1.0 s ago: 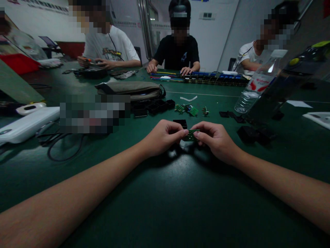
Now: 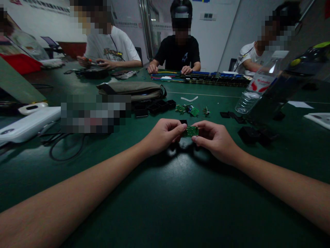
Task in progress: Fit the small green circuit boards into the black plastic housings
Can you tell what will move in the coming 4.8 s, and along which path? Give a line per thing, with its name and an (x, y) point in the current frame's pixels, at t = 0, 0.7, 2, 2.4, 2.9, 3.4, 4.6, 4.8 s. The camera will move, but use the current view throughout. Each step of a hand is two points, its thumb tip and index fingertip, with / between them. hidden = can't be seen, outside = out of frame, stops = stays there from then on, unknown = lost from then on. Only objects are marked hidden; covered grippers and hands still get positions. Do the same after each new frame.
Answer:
left hand: (190, 127)/(178, 139) (193, 136)/(179, 142) (192, 138)/(181, 145) (193, 138)/(182, 144) (193, 139)/(181, 145) (193, 139)/(179, 145) (196, 142)/(181, 143) (196, 141)/(181, 144)

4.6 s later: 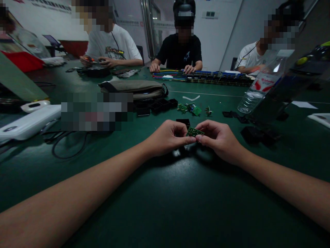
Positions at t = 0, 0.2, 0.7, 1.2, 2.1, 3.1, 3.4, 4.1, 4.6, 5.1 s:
left hand: (199, 141)/(184, 142) (199, 140)/(184, 143) (197, 139)/(183, 143) (199, 139)/(183, 144) (195, 138)/(182, 146) (197, 137)/(186, 147) (196, 131)/(186, 143) stops

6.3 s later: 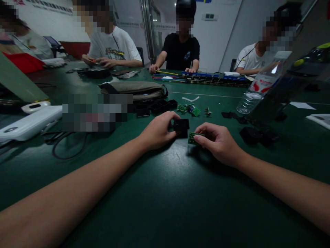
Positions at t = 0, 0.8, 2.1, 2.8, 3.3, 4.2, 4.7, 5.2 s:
right hand: (194, 138)/(195, 138) (192, 141)/(193, 141) (192, 145)/(191, 133) (192, 147)/(192, 136) (192, 145)/(192, 135) (195, 138)/(191, 135) stops

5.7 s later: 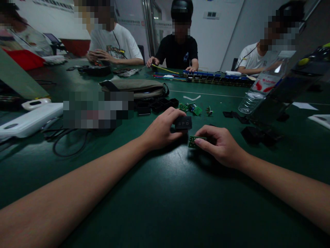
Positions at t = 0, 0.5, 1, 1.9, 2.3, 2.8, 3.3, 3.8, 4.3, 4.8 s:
right hand: (194, 142)/(195, 144) (194, 143)/(195, 144) (193, 142)/(195, 142) (192, 147)/(193, 145) (192, 148)/(193, 146) (192, 148)/(194, 146) (194, 143)/(186, 135) (195, 140)/(192, 140) (195, 141)/(189, 138) (197, 141)/(189, 140)

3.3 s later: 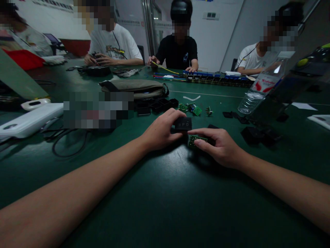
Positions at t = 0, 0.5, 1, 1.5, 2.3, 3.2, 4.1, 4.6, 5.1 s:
right hand: (194, 143)/(186, 135) (195, 141)/(192, 140) (195, 141)/(189, 138) (197, 141)/(189, 140) (196, 140)/(188, 136) (195, 144)/(188, 135) (195, 143)/(187, 138) (194, 143)/(189, 137) (193, 148)/(191, 138)

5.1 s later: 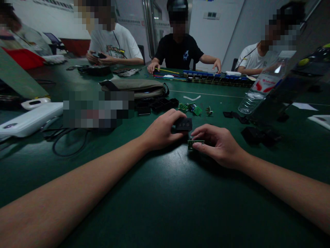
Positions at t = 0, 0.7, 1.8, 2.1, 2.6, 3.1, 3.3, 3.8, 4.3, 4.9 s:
small green circuit board: (194, 144) (195, 143) (197, 139) (198, 138) (199, 140) (199, 141) stops
right hand: (193, 148)/(191, 138) (194, 146)/(193, 137) (196, 139)/(191, 131) (197, 138)/(190, 133) (196, 137)/(192, 137) (195, 137)/(191, 137) (196, 136)/(192, 138) (197, 134)/(193, 137) (196, 135)/(191, 136) (194, 138)/(192, 138)

